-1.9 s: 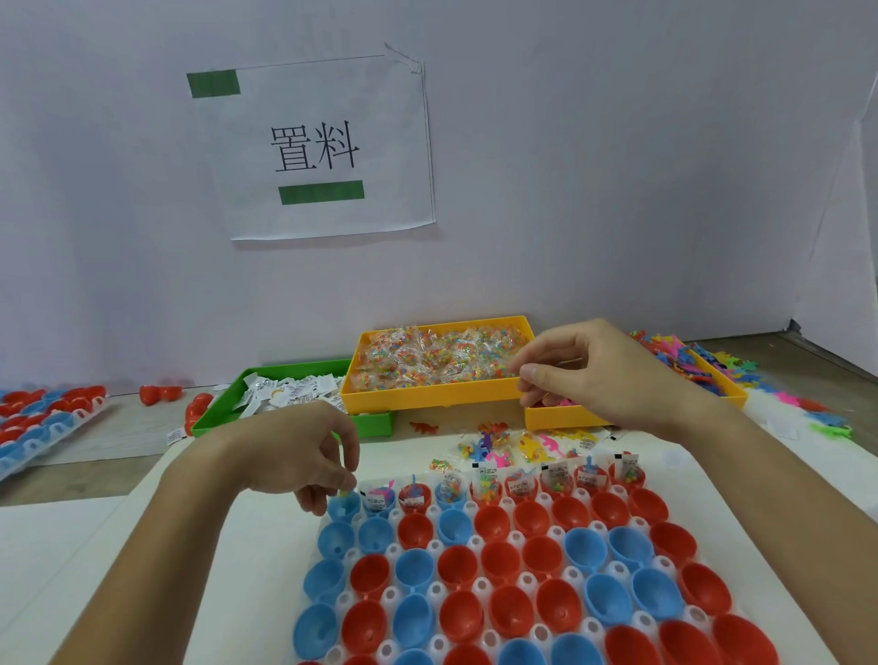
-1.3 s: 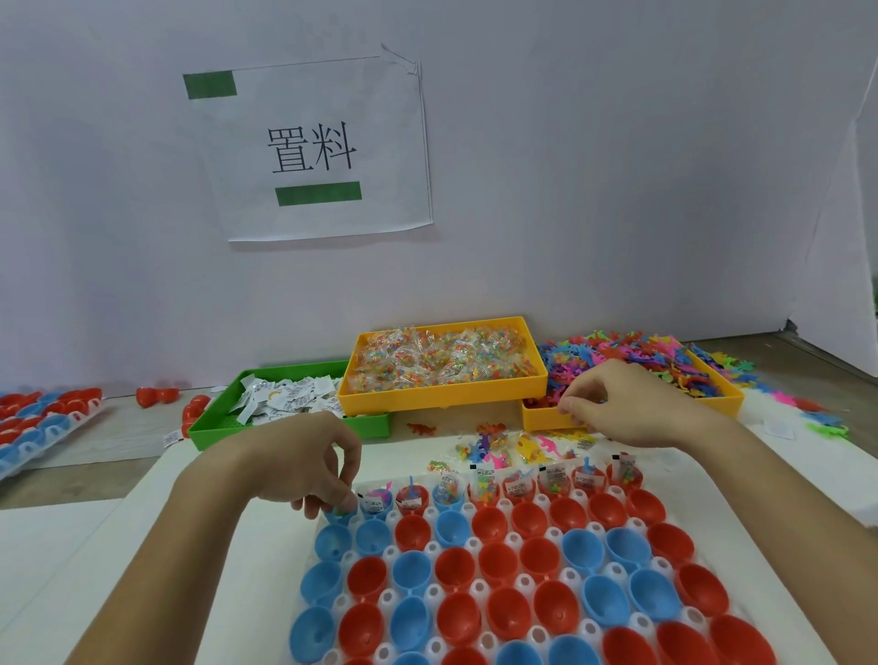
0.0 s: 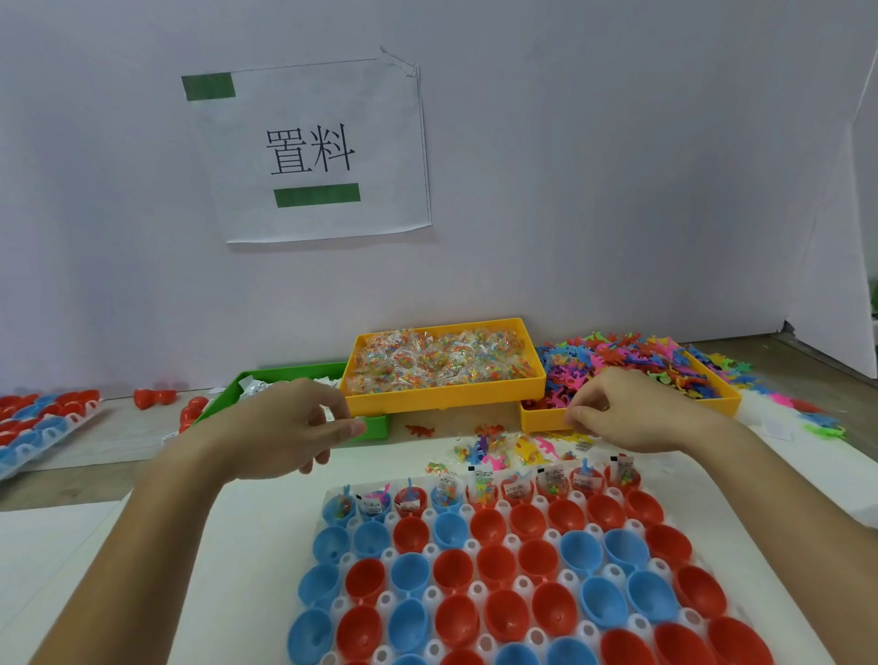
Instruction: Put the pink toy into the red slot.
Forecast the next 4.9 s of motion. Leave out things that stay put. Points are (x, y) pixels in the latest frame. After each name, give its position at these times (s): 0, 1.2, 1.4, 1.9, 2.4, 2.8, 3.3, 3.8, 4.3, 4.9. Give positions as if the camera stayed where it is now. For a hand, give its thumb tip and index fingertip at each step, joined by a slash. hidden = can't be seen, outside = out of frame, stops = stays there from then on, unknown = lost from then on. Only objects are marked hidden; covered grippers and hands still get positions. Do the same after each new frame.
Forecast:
small white sachet: (665, 463) hidden hidden hidden (528, 416) (501, 422) (486, 414) (483, 391) (400, 436) (332, 505)
left hand: (365, 418)/(350, 437) (392, 401)/(378, 424) (389, 403)/(377, 424) (390, 408)/(377, 429) (487, 420)/(486, 421) (505, 447)/(503, 408) (484, 405)/(476, 412) (474, 401)/(470, 406) (395, 425)/(395, 428) (331, 490)/(338, 490)
right hand: (565, 408)/(560, 429) (647, 464)/(669, 449) (651, 462)/(671, 455) (659, 460)/(676, 452) (523, 417)/(521, 420) (496, 414)/(484, 421) (504, 380)/(488, 411) (496, 384)/(487, 395) (508, 373)/(499, 384) (526, 368)/(514, 381)

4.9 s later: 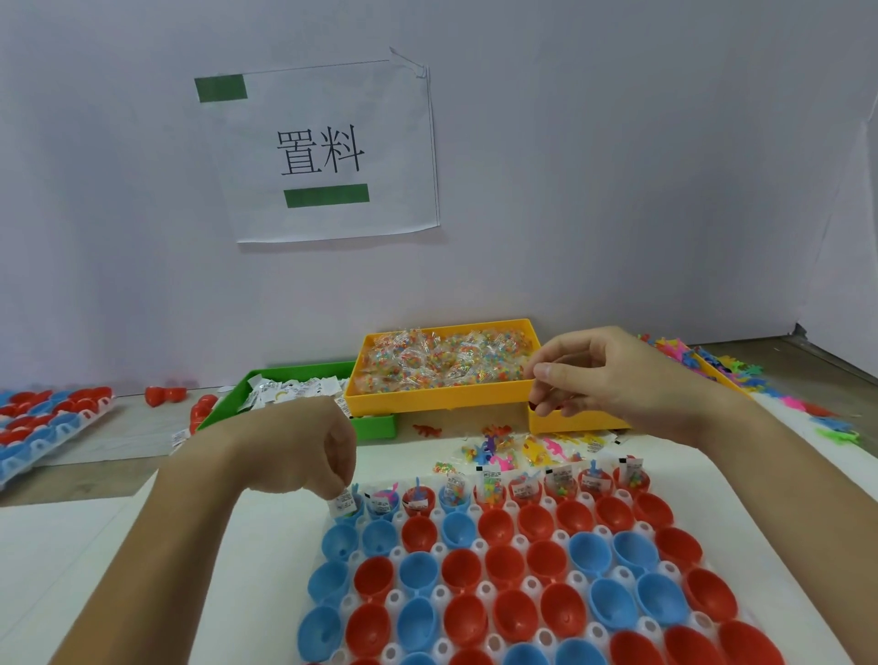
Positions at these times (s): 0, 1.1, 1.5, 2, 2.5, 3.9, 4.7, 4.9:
pink plastic toy: (554, 447) (554, 447) (554, 447) (554, 447) (554, 447) hidden (495, 375) (495, 369)
left hand: (340, 488)/(347, 488) (339, 499)/(349, 492) (346, 495)/(358, 494) (355, 507)/(360, 500) (353, 508)/(352, 475) (374, 431)/(368, 433) (503, 397)/(495, 376) (505, 393)/(497, 376)
right hand: (535, 369)/(523, 382) (540, 369)/(528, 380) (540, 370)/(528, 381) (540, 373)/(528, 384) (544, 370)/(532, 381) (537, 420)/(591, 448) (496, 382)/(485, 356) (499, 373)/(491, 359)

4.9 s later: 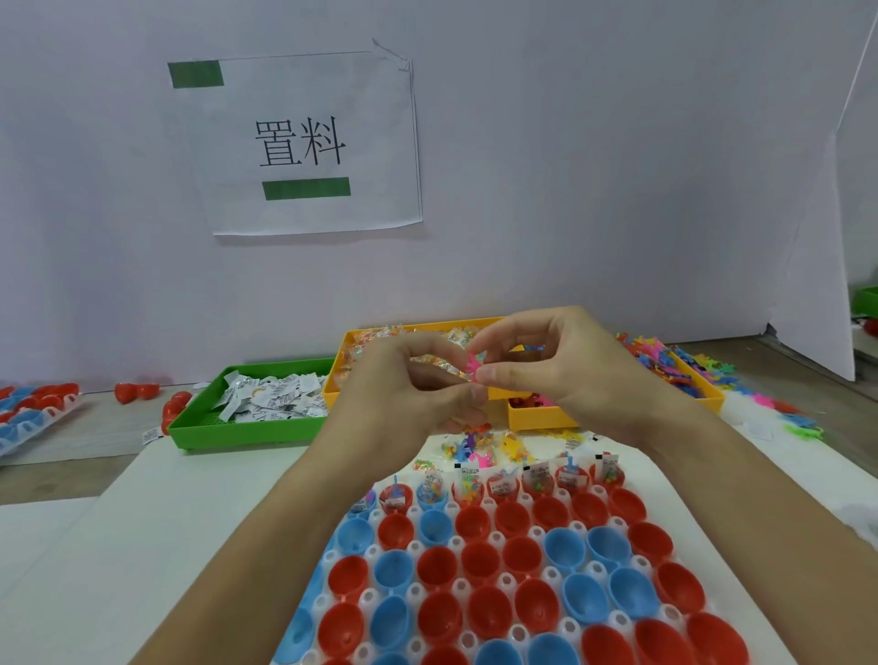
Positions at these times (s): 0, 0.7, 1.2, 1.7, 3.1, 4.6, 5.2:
pink plastic toy: (473, 366) (611, 462) (640, 526) (646, 532) stops
small clear candy packet: (569, 436) (569, 436) (569, 436) (569, 436) (521, 385) (537, 456) (527, 482)
left hand: (483, 390)/(475, 373) (494, 386)/(499, 405) (484, 386)/(491, 399) (476, 382)/(483, 395) (493, 394)/(503, 384) (544, 456)/(549, 443) (539, 513)/(545, 487)
right hand: (476, 370)/(468, 356) (601, 443)/(606, 452) (637, 500)/(634, 502) (580, 403)/(589, 434) (529, 390)/(524, 379) (554, 443)/(530, 432) (543, 490)/(523, 457)

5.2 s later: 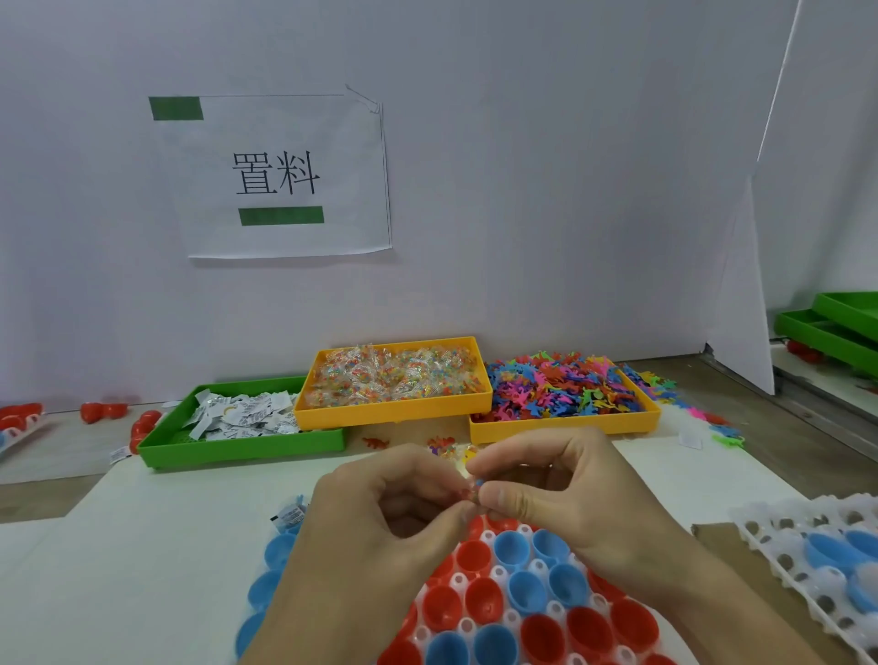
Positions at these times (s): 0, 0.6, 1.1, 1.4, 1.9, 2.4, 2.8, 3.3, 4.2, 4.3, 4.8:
small clear candy packet: (473, 488) (578, 486) (587, 534) (584, 538) (591, 540) (591, 540) (591, 540) (591, 540) (591, 540) (591, 540) hidden
small white sachet: (551, 451) (551, 451) (551, 451) (551, 451) (551, 451) (555, 447) (558, 444) (598, 418) (581, 468) (583, 481) (589, 522)
left hand: (479, 514)/(482, 490) (456, 495)/(462, 490) (451, 494)/(466, 501) (452, 495)/(466, 500) (288, 419)/(307, 423) (270, 436)/(286, 438) (279, 438)/(296, 442) (295, 440)/(314, 444) stops
right hand: (481, 493)/(466, 466) (576, 491)/(569, 475) (594, 527)/(573, 537) (578, 529)/(570, 536) (584, 442)/(567, 441) (539, 457)/(531, 456) (567, 439)/(570, 444) (605, 414)/(605, 421) (571, 452)/(571, 432) (570, 465)/(569, 459) (565, 505)/(564, 500)

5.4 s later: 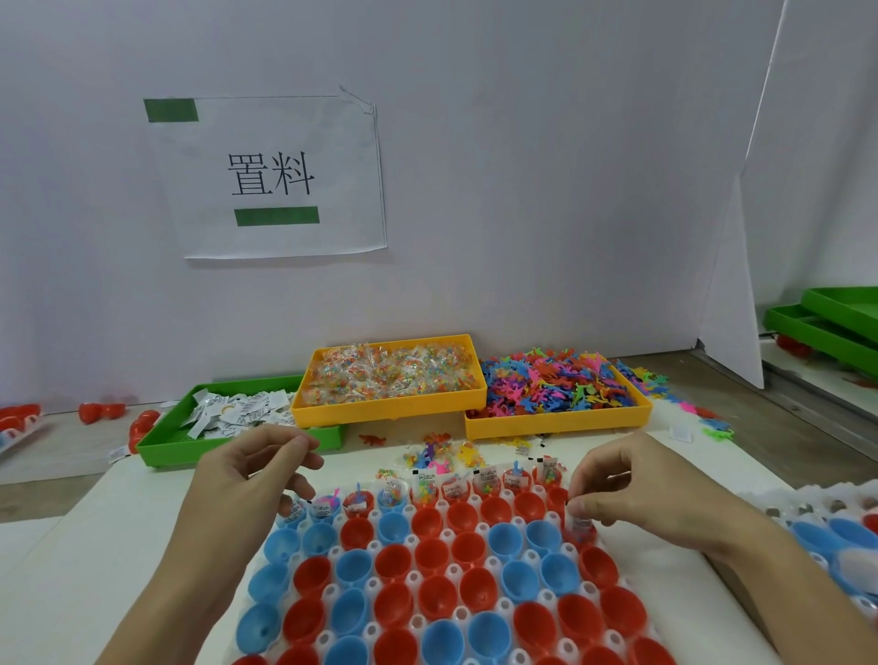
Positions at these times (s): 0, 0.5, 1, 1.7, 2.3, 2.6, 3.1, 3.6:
pink plastic toy: (440, 466) (440, 466) (440, 466) (440, 466) (442, 447) (443, 438) (430, 450) (405, 486)
left hand: (300, 439)/(318, 443) (307, 443)/(323, 447) (323, 450)/(338, 461) (433, 424)/(434, 432) (426, 443)/(429, 450) (434, 419)/(443, 421) (417, 445)/(425, 433) (399, 468)/(398, 458)
right hand: (566, 511)/(567, 509) (561, 512)/(563, 514) (569, 520)/(567, 510) (579, 432)/(568, 441) (585, 426)/(568, 431) (582, 423)/(565, 430) (526, 425)/(512, 425) (414, 501)/(407, 469)

